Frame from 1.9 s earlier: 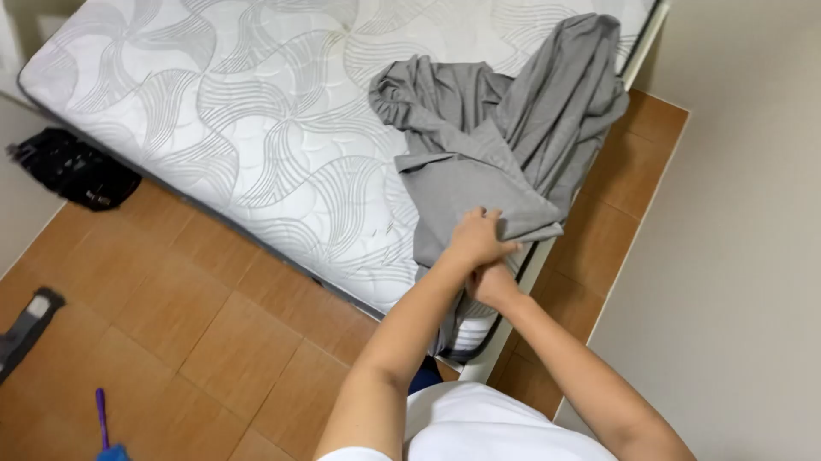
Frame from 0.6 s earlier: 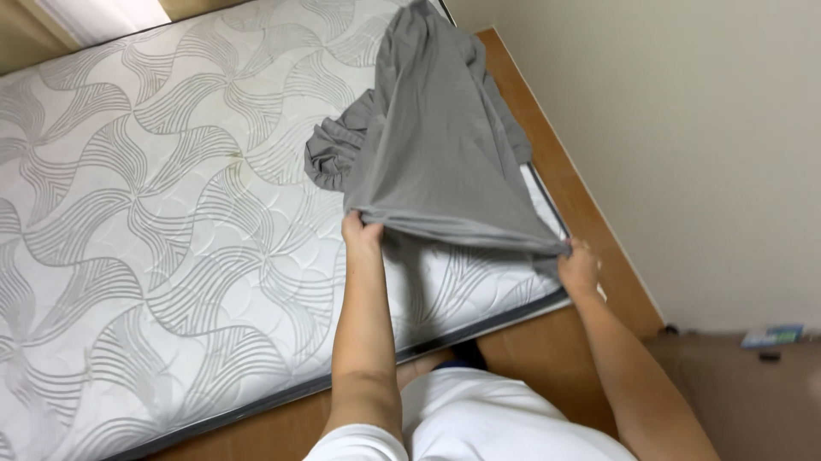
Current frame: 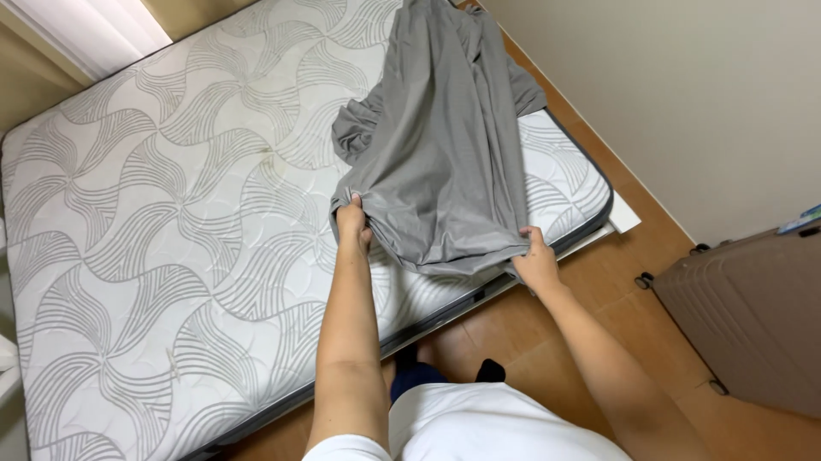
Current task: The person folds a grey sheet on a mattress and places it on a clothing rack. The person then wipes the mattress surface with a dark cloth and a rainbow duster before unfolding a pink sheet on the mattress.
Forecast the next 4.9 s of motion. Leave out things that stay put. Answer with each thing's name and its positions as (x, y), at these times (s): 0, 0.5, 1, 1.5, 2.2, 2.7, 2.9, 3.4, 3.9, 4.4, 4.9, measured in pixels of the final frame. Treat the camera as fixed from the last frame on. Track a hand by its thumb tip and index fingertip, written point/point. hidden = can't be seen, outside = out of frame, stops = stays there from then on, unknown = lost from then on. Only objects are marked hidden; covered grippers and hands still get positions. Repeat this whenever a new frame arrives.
grey striped sheet: (439, 147) (380, 183) (335, 211) (319, 234) (269, 255) (228, 254) (264, 241) (287, 225) (317, 242) (285, 275) (315, 262)
left hand: (359, 193)/(361, 194) (281, 202)/(280, 198) (232, 231)/(240, 230) (217, 260)/(218, 249) (271, 365)/(263, 367) (194, 377)/(203, 366) (192, 393)/(204, 374) (141, 405)/(151, 386) (166, 399)/(177, 387) (298, 361)/(296, 332) (359, 327)/(369, 321)
right hand: (519, 252)/(524, 229) (444, 322)/(447, 307) (394, 344)/(402, 330) (339, 372)/(345, 367) (220, 400)/(226, 380) (292, 321)/(294, 324) (303, 279)/(303, 279) (347, 244)/(351, 248) (378, 334)/(378, 334) (344, 341)/(351, 337) (402, 306)/(402, 304)

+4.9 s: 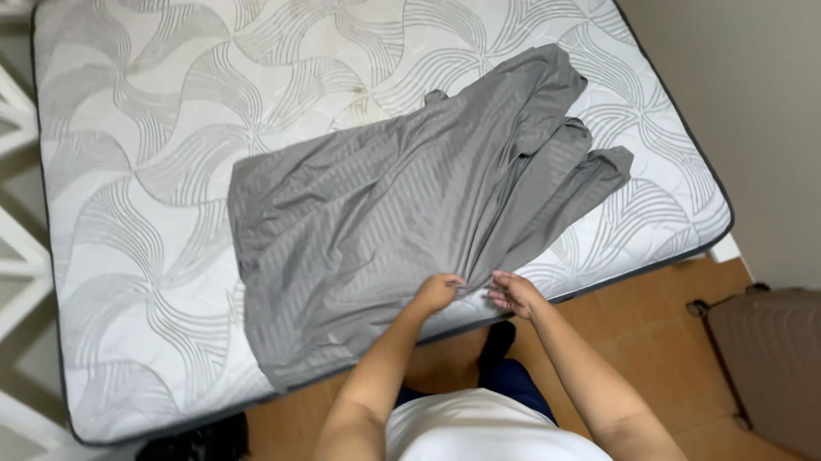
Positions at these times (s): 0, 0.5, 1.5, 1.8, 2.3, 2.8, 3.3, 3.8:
grey striped sheet: (417, 211) (435, 205) (431, 182) (435, 179) (446, 167) (395, 188) (348, 196) (353, 194)
left hand: (454, 289)/(464, 284) (471, 297)/(477, 298) (564, 213)/(524, 194) (569, 213)/(550, 202) (577, 169)/(556, 142) (463, 234)/(442, 224) (355, 288)/(336, 281) (407, 236)/(397, 231)
right hand: (498, 276)/(492, 273) (528, 204)/(515, 208) (556, 151)/(561, 155) (613, 153)/(598, 159) (571, 159)/(555, 161) (508, 122)/(504, 160) (361, 140)/(348, 117) (426, 153)/(419, 146)

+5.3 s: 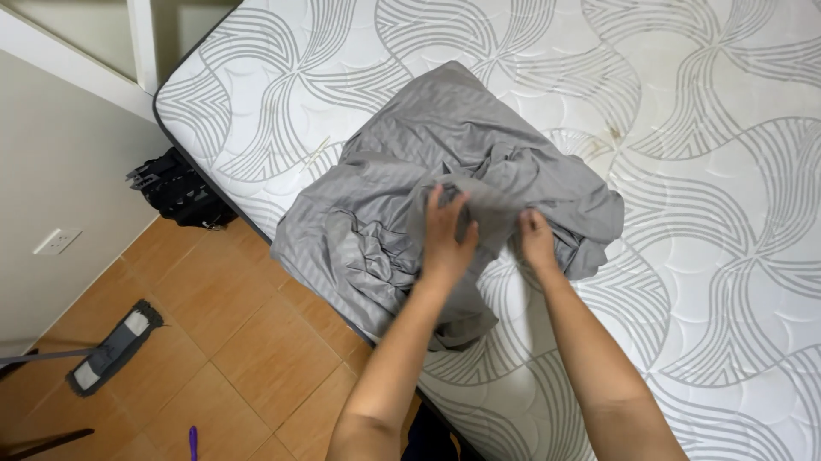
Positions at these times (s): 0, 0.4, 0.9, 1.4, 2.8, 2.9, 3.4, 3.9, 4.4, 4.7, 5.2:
grey striped sheet: (449, 207) (442, 207) (466, 227) (466, 218) (443, 288) (427, 302) (405, 312) (443, 311) (467, 290) (465, 283) (461, 277)
left hand: (474, 225)/(466, 196) (429, 314)/(441, 278) (422, 326)/(435, 304) (403, 353)/(406, 345) (288, 323)/(291, 322) (269, 330)/(278, 323) (244, 347)/(259, 337) (311, 302)/(322, 291) (428, 198)/(434, 193) (464, 310)/(482, 288) (491, 316)/(512, 296)
right hand: (521, 214)/(519, 219) (556, 179)/(556, 189) (542, 259)/(545, 229) (443, 396)/(446, 357) outside/(374, 447) outside/(355, 459) outside outside/(448, 457) (569, 333)/(575, 324) (589, 310)/(599, 295) (553, 340)/(597, 350)

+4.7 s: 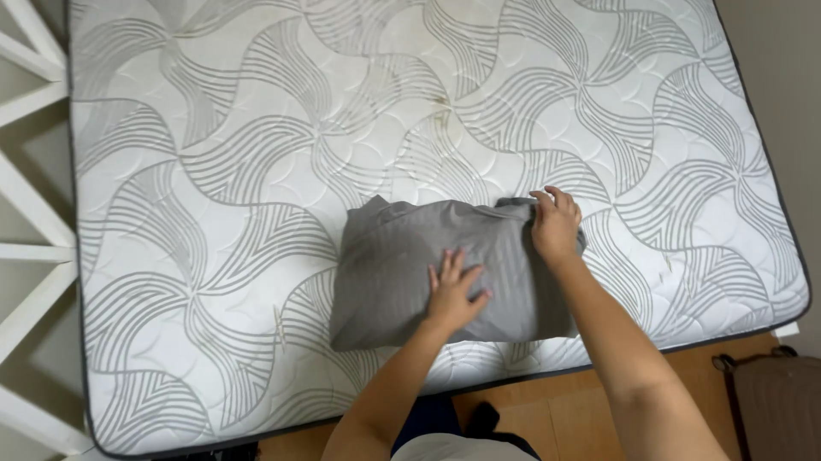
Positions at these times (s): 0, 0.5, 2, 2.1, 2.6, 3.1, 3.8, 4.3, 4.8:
grey striped sheet: (455, 273) (447, 272) (452, 254) (443, 248) (443, 248) (442, 256) (435, 207) (507, 260) (511, 275)
left hand: (484, 289)/(476, 265) (496, 272)/(491, 248) (505, 338)/(501, 329) (500, 342)/(495, 332) (454, 298)/(444, 291) (417, 296)/(408, 335) (452, 278)/(442, 281) (521, 333)/(479, 332) (502, 300)/(495, 287)
right hand: (539, 207)/(533, 194) (540, 243)/(564, 219) (552, 303)/(546, 292) (541, 299)/(532, 291) (466, 207)/(458, 196) (426, 212)/(436, 192) (528, 188)/(510, 192) (588, 270)/(589, 239) (535, 253)/(513, 219)

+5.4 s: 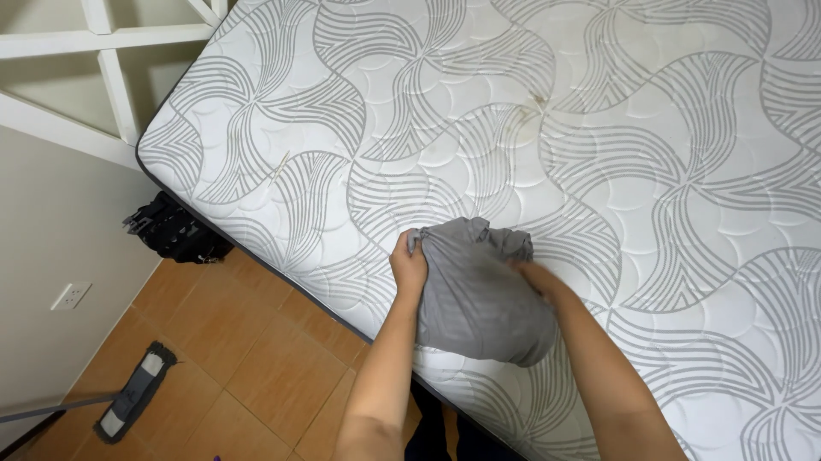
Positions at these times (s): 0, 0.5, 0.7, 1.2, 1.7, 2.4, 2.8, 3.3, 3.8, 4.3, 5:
grey striped sheet: (482, 289) (491, 274) (486, 276) (481, 276) (485, 258) (536, 406) outside outside outside outside outside
left hand: (417, 240)/(417, 231) (424, 220)/(407, 193) (482, 277)/(479, 244) (440, 276)/(439, 248) (475, 318)/(491, 279) (499, 431)/(529, 406) outside outside outside outside outside
right hand: (516, 254)/(511, 263) (451, 332)/(460, 283) (456, 321)/(466, 273) (491, 315)/(503, 286) (513, 309)/(503, 292) outside/(567, 449) outside outside outside outside outside

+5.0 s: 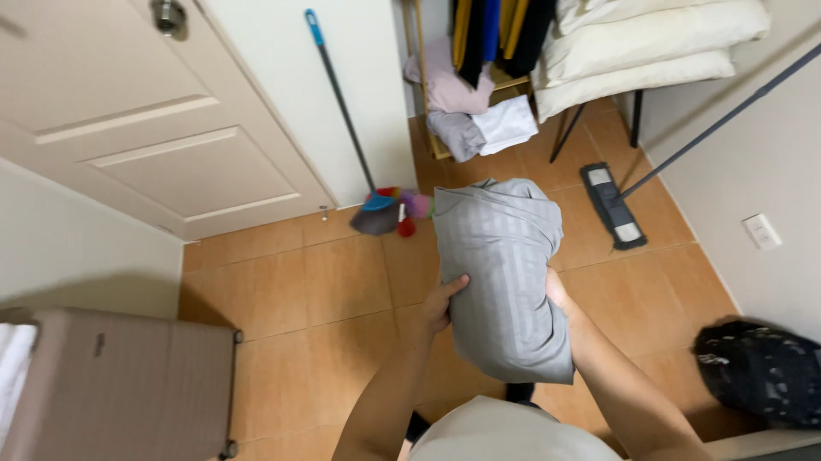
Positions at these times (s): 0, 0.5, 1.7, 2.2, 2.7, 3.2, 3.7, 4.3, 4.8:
grey striped sheet: (503, 279) (569, 231) (712, 29) outside outside outside outside outside outside
left hand: (466, 275)/(459, 262) (539, 226)/(546, 229) (664, 46)/(671, 62) outside outside outside outside outside (600, 52)/(587, 51)
right hand: (510, 267)/(497, 266) (576, 217)/(569, 213) (729, 43)/(717, 49) outside outside outside outside outside (606, 54)/(606, 25)

